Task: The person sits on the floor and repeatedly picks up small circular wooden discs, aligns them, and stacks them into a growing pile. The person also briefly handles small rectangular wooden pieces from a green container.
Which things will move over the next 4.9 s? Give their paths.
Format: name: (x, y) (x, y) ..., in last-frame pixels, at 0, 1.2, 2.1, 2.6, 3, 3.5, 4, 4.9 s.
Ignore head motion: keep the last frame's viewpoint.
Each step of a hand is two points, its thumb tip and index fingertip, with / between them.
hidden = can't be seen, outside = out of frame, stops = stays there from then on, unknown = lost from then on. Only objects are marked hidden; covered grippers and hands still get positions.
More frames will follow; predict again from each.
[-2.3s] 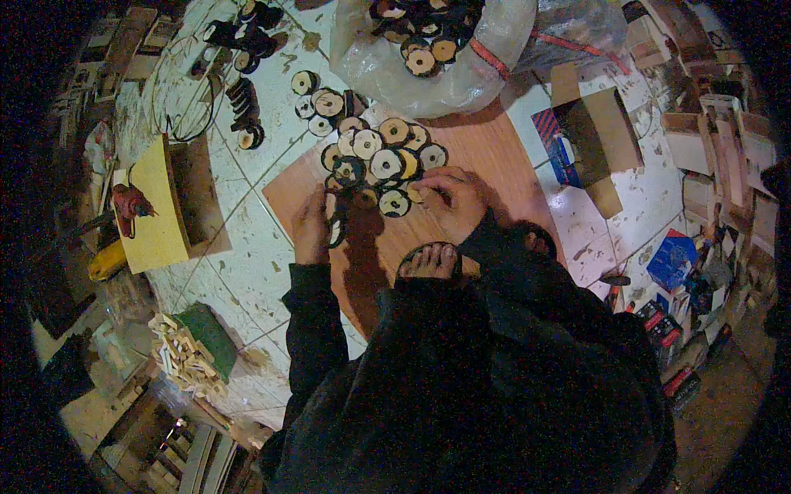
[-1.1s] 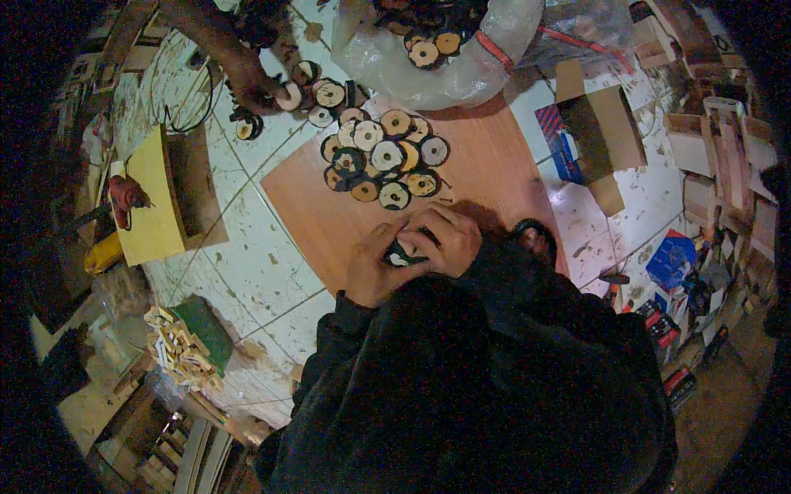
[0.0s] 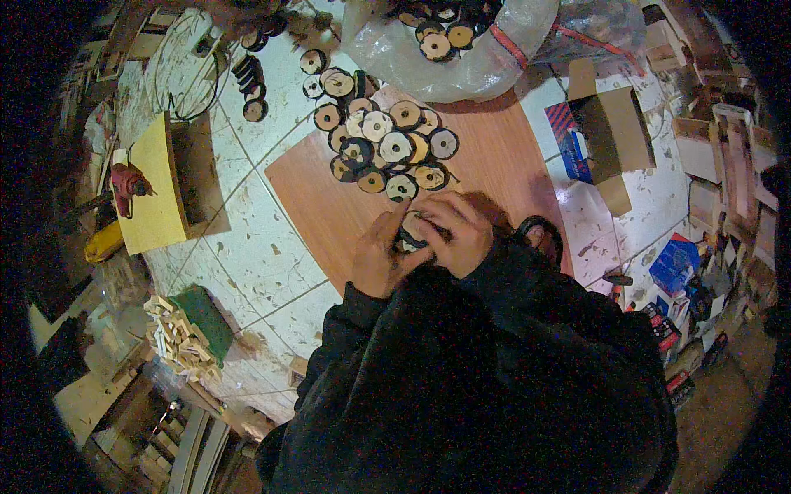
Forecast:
chipped white wooden disc with black rim: (410, 238) (354, 221) (403, 207) hidden hidden hidden hidden hidden
brown wooden disc with black rim: hidden hidden (379, 228) (361, 217) (404, 214) (392, 181) stops
left hand: (431, 247)/(407, 198) (359, 232)/(352, 205) (399, 223)/(386, 208) (338, 222)/(349, 196) (383, 220)/(393, 188) (389, 197)/(384, 185) (438, 54)/(435, 26) (377, 169)/(416, 120)
right hand: (420, 223)/(420, 204) (466, 200)/(463, 190) (414, 236)/(412, 212) (425, 217)/(422, 208) (415, 219)/(417, 209) (473, 222)/(467, 207) (479, 242)/(481, 231) (498, 190)/(489, 183)

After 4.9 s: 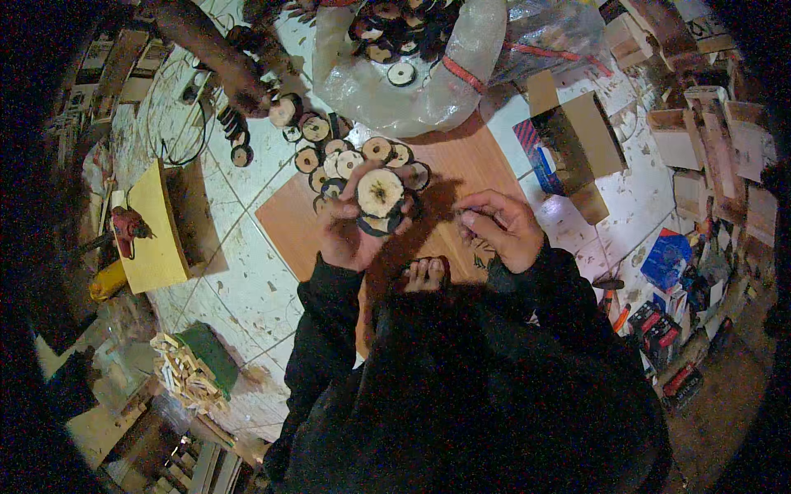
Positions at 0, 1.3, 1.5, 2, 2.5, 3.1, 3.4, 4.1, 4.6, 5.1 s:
pale wooden disc with black rim: (379, 193) (348, 241) (330, 235) (329, 238) (329, 238) hidden hidden hidden hidden hidden
tan wooden disc with black rim: hidden hidden (370, 244) (392, 244) (406, 257) (338, 228) (338, 228) hidden hidden hidden
yellowish wooden disc with black rim: hidden hidden hidden (377, 262) (343, 257) (318, 252) (313, 231) (304, 219) (322, 215) (317, 226)
left hand: (348, 210)/(382, 158) (332, 235)/(348, 214) (342, 233)/(376, 207) (408, 262)/(380, 221) (405, 264)/(386, 229) (328, 246)/(314, 231) (317, 241)/(302, 226) (305, 223)/(295, 225) (330, 202)/(323, 194) (413, 81)/(395, 62)
right hand: (466, 216)/(458, 210) (424, 243)/(418, 232) (408, 257)/(397, 244) (411, 258)/(405, 246) (411, 254)/(433, 242) (444, 242)/(444, 231) (453, 239)/(445, 227) (453, 240)/(446, 230) (457, 240)/(452, 223) (485, 228)/(481, 216)

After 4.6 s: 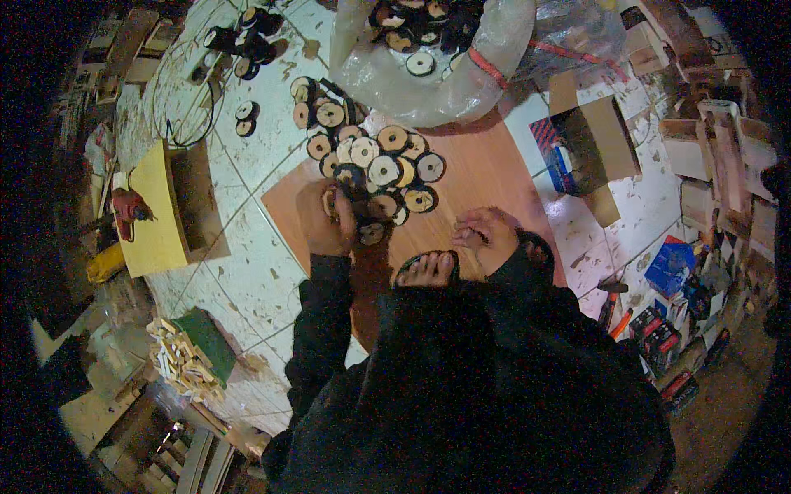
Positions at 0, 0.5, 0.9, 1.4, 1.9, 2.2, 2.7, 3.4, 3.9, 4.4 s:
yellowish wooden disc with black rim: (331, 203) (326, 214) (322, 222) stops
white wooden disc with black rim: (420, 63) (422, 68) (431, 193) (429, 256) (349, 205) stops
cream wooden disc with black rim: hidden hidden hidden hidden hidden hidden (381, 247) (412, 256) (419, 256) (379, 209)
left hand: (341, 189)/(334, 181) (431, 72)/(414, 52) (438, 212)/(414, 172) (435, 274)/(424, 232) (377, 240)/(363, 219) (416, 249)/(417, 229) (403, 264)/(391, 250) (406, 281)/(402, 267) (410, 281)/(407, 267) (384, 231)/(383, 216)
right hand: (467, 235)/(463, 217) (496, 224)/(493, 212) (467, 210)/(468, 191) (438, 241)/(445, 221) (460, 231)/(464, 222) (453, 241)/(453, 232) (440, 255)/(438, 247) (428, 261)/(424, 252) (426, 258)/(431, 243) (467, 259)/(464, 245)

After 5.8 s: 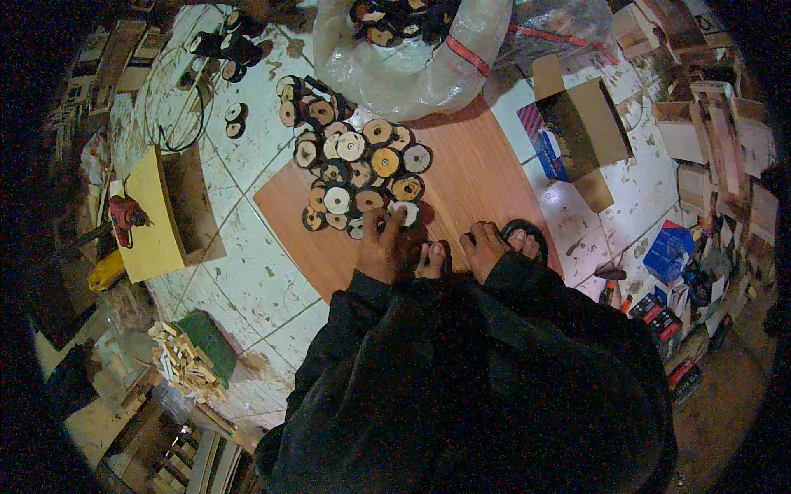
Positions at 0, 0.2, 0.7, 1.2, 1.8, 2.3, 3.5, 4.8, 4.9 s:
cream wooden disc with black rim: (404, 214) (386, 183) hidden hidden hidden hidden hidden hidden hidden
light wooden disc with black rim: hidden hidden hidden hidden (394, 173) (426, 221) (399, 211) (412, 219) (412, 217)
left hand: (404, 236)/(402, 208) (391, 209)/(384, 184) (384, 128)/(376, 110) outside (409, 190)/(396, 145) (437, 236)/(431, 195) (407, 212)/(393, 186) (408, 228)/(407, 213) (408, 226)/(405, 210)
right hand: (465, 253)/(465, 239) (470, 253)/(467, 237) (477, 246)/(475, 235) (478, 207)/(479, 202) (483, 179)/(477, 178) (440, 218)/(438, 210) (443, 203)/(441, 191) (420, 214)/(438, 204) (420, 213)/(439, 201)

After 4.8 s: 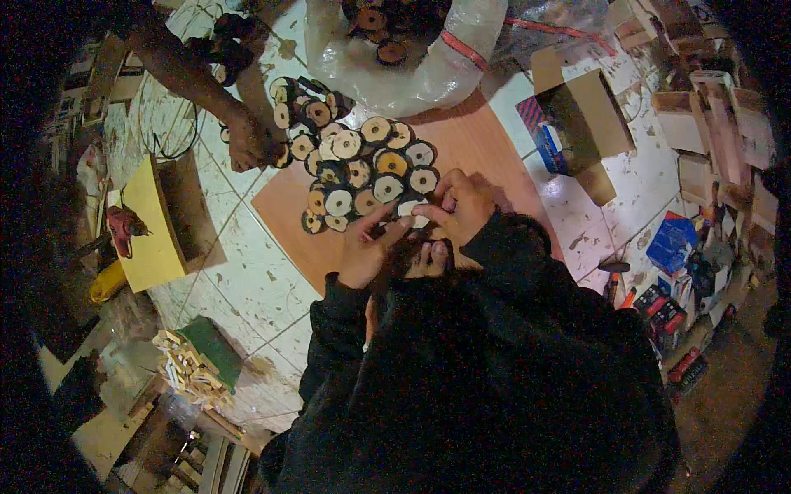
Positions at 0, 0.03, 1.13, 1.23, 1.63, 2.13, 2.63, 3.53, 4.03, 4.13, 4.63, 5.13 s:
orange-brown wooden disc with black rim: hidden hidden (440, 156) (437, 197) (391, 209) hidden hidden hidden hidden hidden hidden hidden
tan wooden disc with black rim: hidden hidden (392, 49) (392, 49) (392, 49) (392, 49) (382, 40) (428, 205) (346, 155) (345, 154) hidden hidden
left hand: (409, 223)/(407, 208) (408, 220)/(405, 205) (443, 177)/(432, 126) (450, 214)/(436, 164) (399, 218)/(379, 188) (371, 85)/(357, 63) (391, 52)/(385, 34) (413, 219)/(421, 182) (354, 165)/(334, 149) (353, 157)/(336, 140) (401, 24)/(354, 12) (376, 35)/(360, 22)
right hand: (421, 208)/(438, 197) (421, 207)/(439, 194) (473, 165)/(470, 149) (448, 187)/(447, 169) (428, 215)/(423, 197) (474, 239)/(470, 224) (478, 236)/(474, 231) (441, 214)/(434, 202) (477, 217)/(469, 191) (478, 222)/(469, 201) (471, 214)/(469, 201) (469, 187)/(469, 181)

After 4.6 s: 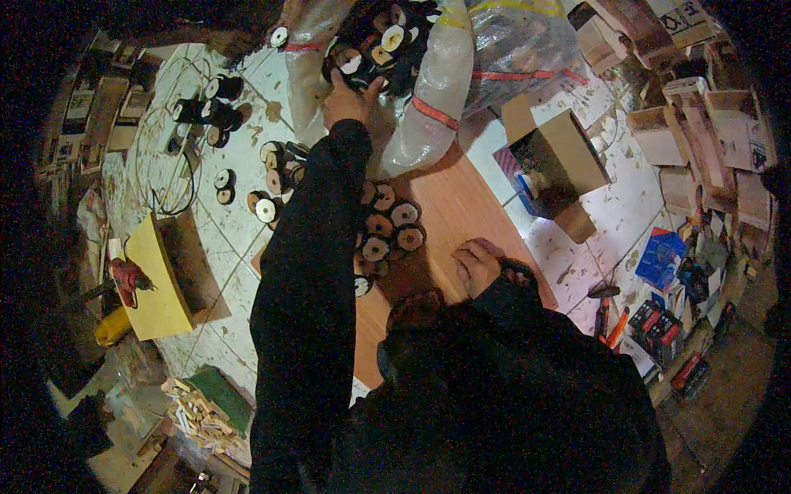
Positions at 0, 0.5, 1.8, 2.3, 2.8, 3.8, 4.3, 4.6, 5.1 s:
yellowish wooden disc with black rim: hidden (334, 101) (339, 256) hidden hidden hidden hidden hidden hidden
handful of black-rimmed wooden discs: hidden hidden hidden (397, 46) (372, 249) (400, 311) (375, 306) (323, 302) (355, 316)
left hand: (379, 84)/(333, 73) (355, 101)/(339, 87) (317, 229)/(336, 214) (397, 69)/(386, 32) (365, 218)/(367, 175) (419, 321)/(389, 298) (386, 316)/(359, 304) (335, 301)/(318, 302) (337, 324)/(351, 292)
right hand: (460, 266)/(456, 254) (455, 243)/(454, 237) (480, 273)/(480, 272) (470, 292)/(471, 285) (463, 256)/(465, 245) (406, 304)/(402, 293) (407, 312)/(401, 304) (434, 286)/(433, 281) (409, 287)/(411, 280)

